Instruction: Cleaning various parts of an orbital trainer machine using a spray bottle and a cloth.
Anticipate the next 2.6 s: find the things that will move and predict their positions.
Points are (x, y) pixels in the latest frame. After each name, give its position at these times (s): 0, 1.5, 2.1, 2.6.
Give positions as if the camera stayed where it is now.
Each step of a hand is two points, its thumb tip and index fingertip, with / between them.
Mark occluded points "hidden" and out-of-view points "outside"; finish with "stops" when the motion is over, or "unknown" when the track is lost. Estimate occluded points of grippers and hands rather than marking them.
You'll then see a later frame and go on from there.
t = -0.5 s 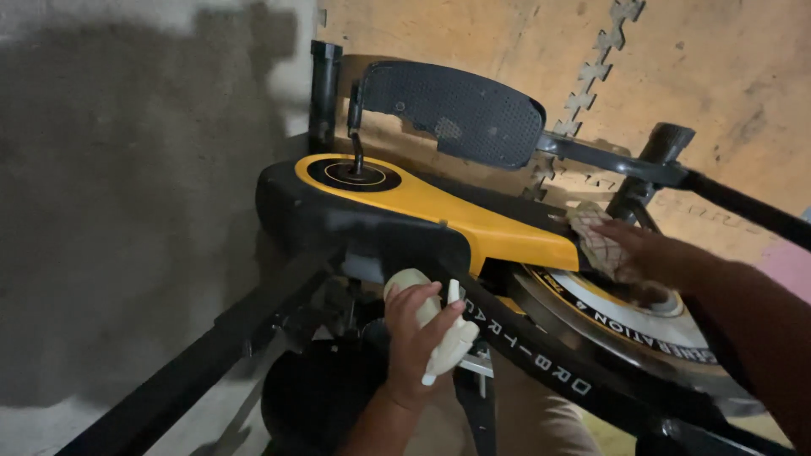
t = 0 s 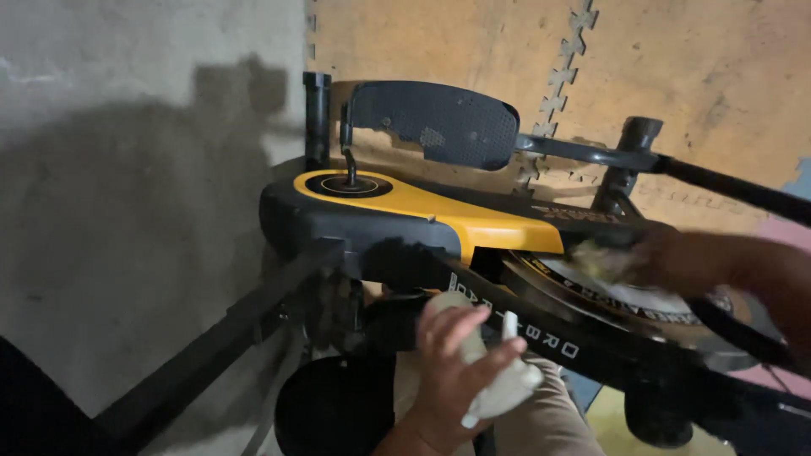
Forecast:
white spray bottle: (479, 361) (504, 387) outside outside
yellowish checked cloth: (606, 262) (578, 301) (632, 322) outside
left hand: (521, 376)/(518, 341) (531, 416)/(548, 370) outside outside
right hand: (622, 301)/(586, 286) (603, 334)/(561, 306) (657, 352)/(639, 316) outside

